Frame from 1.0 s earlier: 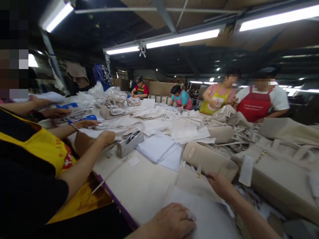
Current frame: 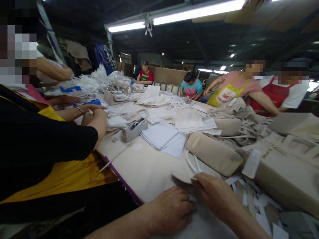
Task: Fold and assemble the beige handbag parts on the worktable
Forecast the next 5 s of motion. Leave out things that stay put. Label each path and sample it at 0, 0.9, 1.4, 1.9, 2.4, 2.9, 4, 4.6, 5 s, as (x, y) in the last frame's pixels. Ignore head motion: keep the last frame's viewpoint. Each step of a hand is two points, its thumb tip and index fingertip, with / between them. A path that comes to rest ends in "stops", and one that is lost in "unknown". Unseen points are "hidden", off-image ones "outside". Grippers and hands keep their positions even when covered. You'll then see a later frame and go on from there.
beige flap handbag with gold clasp: (197, 209) (188, 213) (188, 205) (188, 207) (179, 215) (178, 217) (165, 226) (161, 228) (166, 227)
left hand: (192, 219)/(197, 212) (187, 226)/(188, 216) (187, 225)/(183, 215) (188, 225)/(183, 214) (187, 225)/(184, 216) (187, 227)/(184, 217) (186, 229)/(183, 217) (185, 228)/(182, 218) (185, 232)/(182, 220)
right hand: (195, 180)/(196, 186) (197, 198)/(200, 208) (205, 214)/(192, 204) unknown

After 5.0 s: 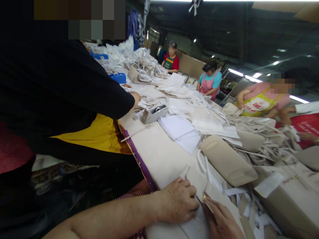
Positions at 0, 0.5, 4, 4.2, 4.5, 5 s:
beige flap handbag with gold clasp: (200, 209) (200, 210) (204, 202) (206, 202) (209, 203) (216, 202)
left hand: (196, 217)/(194, 207) (197, 217)/(195, 207) (190, 163)/(185, 170) (189, 161)/(186, 169) (195, 175)/(194, 172) (200, 173)/(198, 161)

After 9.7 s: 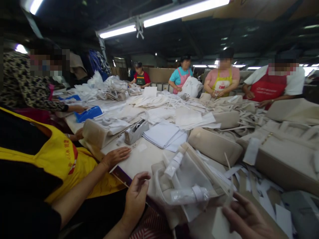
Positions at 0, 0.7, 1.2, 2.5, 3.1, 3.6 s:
beige flap handbag with gold clasp: (188, 186) (188, 186) (188, 186) (190, 183) (213, 175) (220, 177)
beige tag with thin strap: (225, 209) outside (143, 232) (150, 215) (186, 185) (211, 171)
left hand: (148, 180)/(148, 175) outside outside (147, 222)/(151, 221) (175, 194)/(180, 195) (190, 172)/(200, 166)
right hand: (229, 205)/(231, 192) (149, 227)/(154, 233) (141, 232)/outside (159, 208)/(159, 188) (212, 151)/(216, 156) (236, 151)/(240, 165)

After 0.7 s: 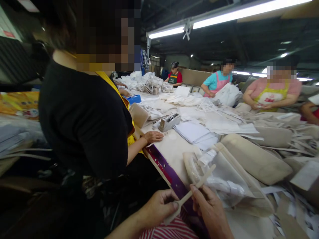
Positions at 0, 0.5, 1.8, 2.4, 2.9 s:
beige flap handbag with gold clasp: (227, 181) (227, 181) (225, 174) (254, 174) (261, 178)
beige tag with thin strap: (185, 198) (180, 192) (181, 185) (233, 165) (265, 159)
left hand: (181, 205)/(179, 206) (177, 196)/(175, 202) (179, 189)/(182, 190) (220, 169)/(224, 172) (241, 155)/(251, 154)
right hand: (192, 186)/(191, 194) (179, 190)/(179, 202) (197, 179)/(198, 165) (270, 143)/(270, 151) (297, 150)/(298, 165)

